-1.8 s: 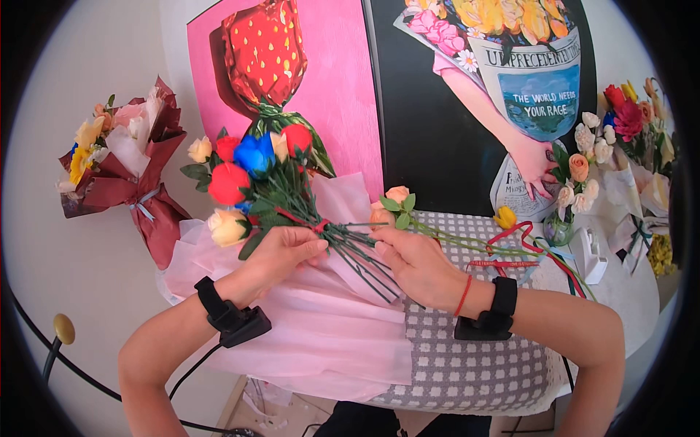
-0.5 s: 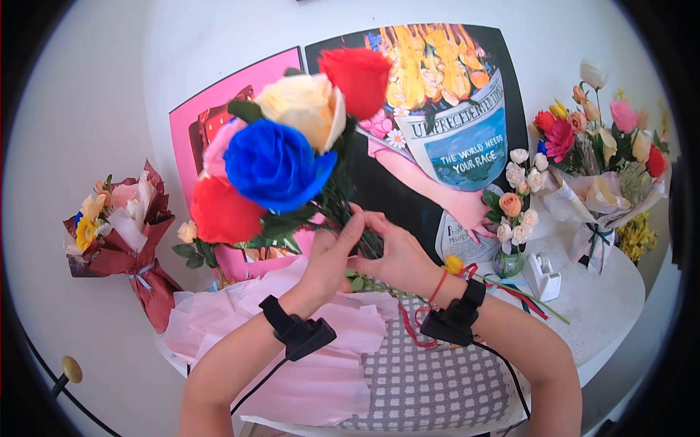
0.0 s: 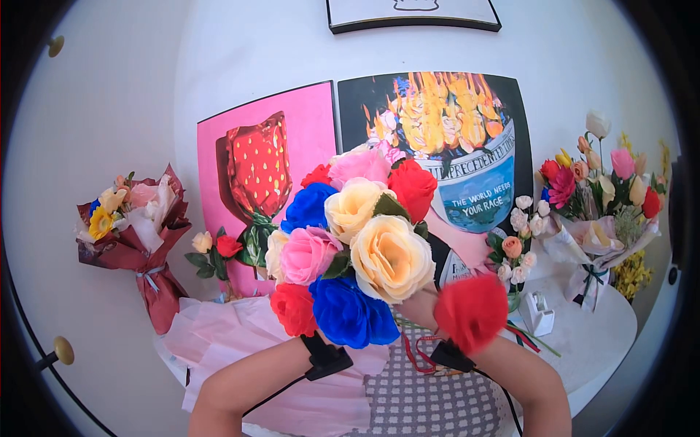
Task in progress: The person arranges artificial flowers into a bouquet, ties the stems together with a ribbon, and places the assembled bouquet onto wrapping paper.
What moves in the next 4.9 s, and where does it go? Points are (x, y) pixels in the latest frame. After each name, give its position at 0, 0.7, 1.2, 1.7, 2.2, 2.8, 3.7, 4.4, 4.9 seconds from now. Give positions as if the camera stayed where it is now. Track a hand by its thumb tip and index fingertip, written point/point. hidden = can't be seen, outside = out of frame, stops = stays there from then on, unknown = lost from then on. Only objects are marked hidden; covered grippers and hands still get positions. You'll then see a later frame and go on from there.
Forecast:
bouquet of artificial roses: (361, 257) (374, 232) (382, 230) (397, 231) (405, 224) (395, 237) (370, 232) (360, 225) (318, 257)
short red ribbon: hidden (405, 279) (403, 275) (398, 278) (403, 287) (399, 289) hidden hidden (351, 305)
left hand: (385, 277)/(385, 270) (405, 262)/(406, 260) (392, 256)/(414, 266) (415, 291)/(413, 284) (419, 288)/(417, 291) (413, 289)/(411, 287) (393, 257)/(407, 273) (394, 261)/(408, 265) (363, 295)/(377, 302)
right hand: (381, 296)/(378, 270) (404, 245)/(405, 232) (419, 234)/(407, 243) (432, 232)/(423, 236) (448, 227)/(432, 232) (427, 241)/(423, 242) (397, 269)/(410, 250) (384, 292)/(372, 289) (364, 323)/(367, 318)

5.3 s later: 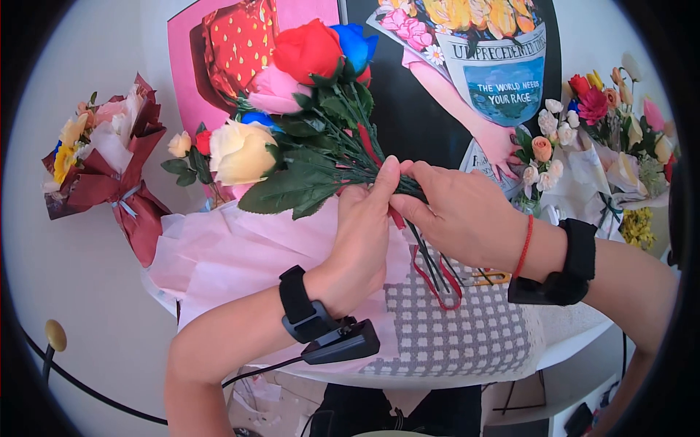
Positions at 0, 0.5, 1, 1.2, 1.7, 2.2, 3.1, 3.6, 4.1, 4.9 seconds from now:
bouquet of artificial roses: (323, 142) (338, 190) (336, 218) (336, 221) (340, 222) (341, 220) (342, 221) (340, 213) stops
short red ribbon: (383, 180) (395, 227) (379, 253) (381, 250) (384, 252) (383, 253) (383, 251) (384, 245) (382, 248) (392, 250)
left hand: (390, 159)/(411, 185) (381, 238)/(390, 240) (366, 260)/(364, 252) (376, 255)/(369, 252) (378, 253)/(371, 255) (378, 251)/(373, 254) (379, 243)/(376, 245) (380, 243)/(380, 244) (380, 244)/(379, 245) (381, 250)/(382, 250)
right hand: (404, 205)/(419, 191) (408, 242)/(414, 242) (391, 262)/(399, 269) (391, 264)/(395, 267) (393, 264)/(397, 264) (395, 262)/(399, 265) (392, 262)/(400, 270) (395, 242)/(392, 238) (392, 246)/(388, 242) (395, 243)/(392, 245)

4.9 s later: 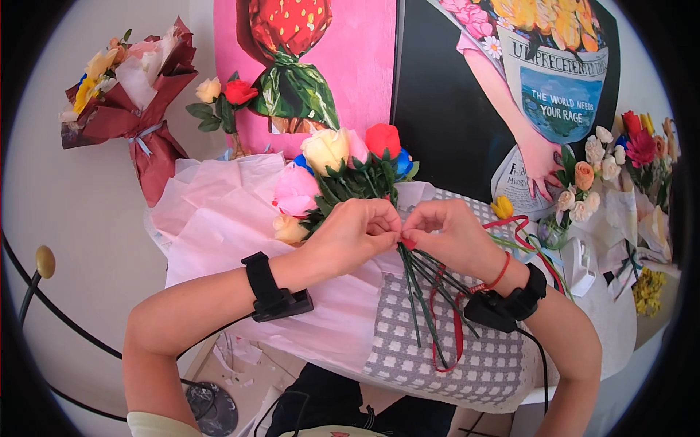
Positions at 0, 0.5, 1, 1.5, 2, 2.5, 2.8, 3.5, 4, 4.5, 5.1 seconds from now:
short red ribbon: (406, 241) (407, 235) (399, 238) (402, 247) (398, 242) (397, 241) (403, 231) (403, 224) (404, 219) (401, 230) (395, 226)
left hand: (394, 238)/(395, 239) (395, 237)/(396, 235) (392, 238)/(396, 237) (391, 240)/(391, 235) (392, 242)/(391, 238) (391, 238)/(392, 232) (392, 238)/(392, 232) (392, 231)/(392, 228) (395, 220)/(389, 223) stops
right hand: (411, 235)/(408, 236) (414, 232)/(411, 233) (409, 237)/(408, 235) (405, 243)/(404, 239) (405, 239)/(404, 233) (403, 236)/(405, 236) (407, 226)/(412, 227) (411, 224)/(417, 225) (415, 222)/(421, 219) (408, 230)/(406, 226) (401, 218)/(406, 220)

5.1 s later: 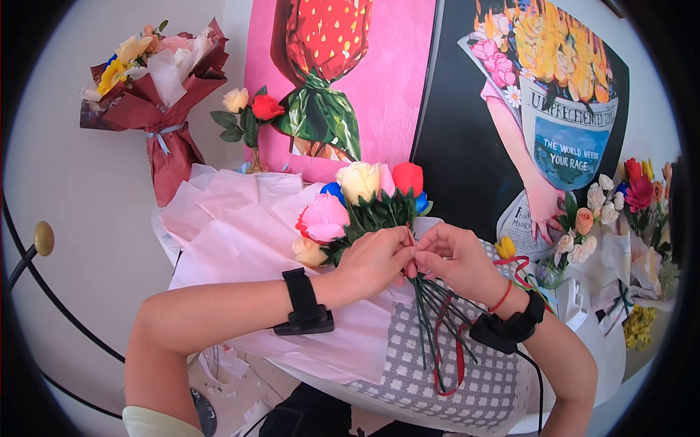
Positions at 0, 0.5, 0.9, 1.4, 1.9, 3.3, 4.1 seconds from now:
bouquet of artificial roses: (382, 219) (382, 219) (382, 219) (382, 219) (382, 219) (382, 219) (460, 128)
short red ribbon: (412, 259) (415, 264) (416, 266) (418, 263) (423, 254) (412, 271) (470, 192)
left hand: (416, 251)/(407, 259) (414, 263)/(409, 252) (413, 260)/(418, 253) (415, 263)/(413, 259) (422, 253)/(413, 251) (387, 289)/(376, 289) (419, 222)/(407, 191)
right hand: (420, 253)/(423, 255) (421, 257)/(420, 263) (423, 260)/(420, 264) (426, 259)/(425, 261) (426, 257)/(421, 259) (413, 287)/(429, 277) (468, 197)/(464, 190)

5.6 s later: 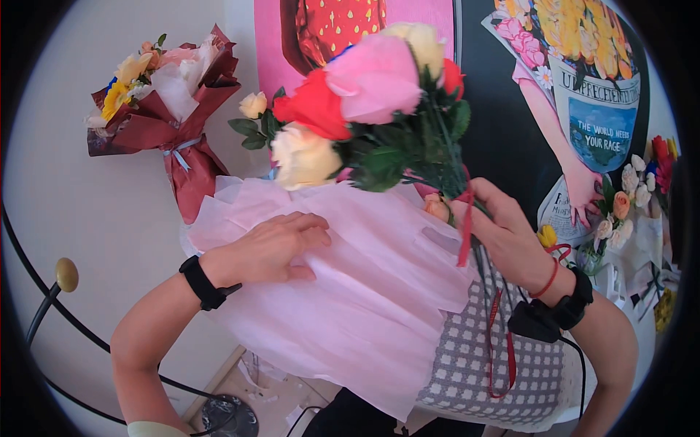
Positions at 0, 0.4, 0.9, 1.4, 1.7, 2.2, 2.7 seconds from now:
bouquet of artificial roses: (405, 142) (354, 180) (442, 171) (381, 174) (364, 192) (352, 202) (347, 212)
short red ribbon: (467, 202) (411, 228) (496, 218) (435, 225) (415, 236) (404, 241) (398, 247)
pink wrapping paper: (339, 286) (315, 291) (329, 283) (337, 277) (333, 278) stops
left hand: (309, 273)/(324, 246) (263, 272)/(275, 238) (290, 269)/(314, 244) (310, 253)/(317, 248) (319, 257)/(330, 248) (319, 258)/(325, 247) (313, 300)/(335, 268)
right hand: (455, 207)/(453, 210) (399, 239)/(408, 235) (479, 225)/(486, 221) (421, 233)/(423, 232) (401, 234)/(405, 244) (391, 243)/(403, 247) (387, 251)/(400, 251)

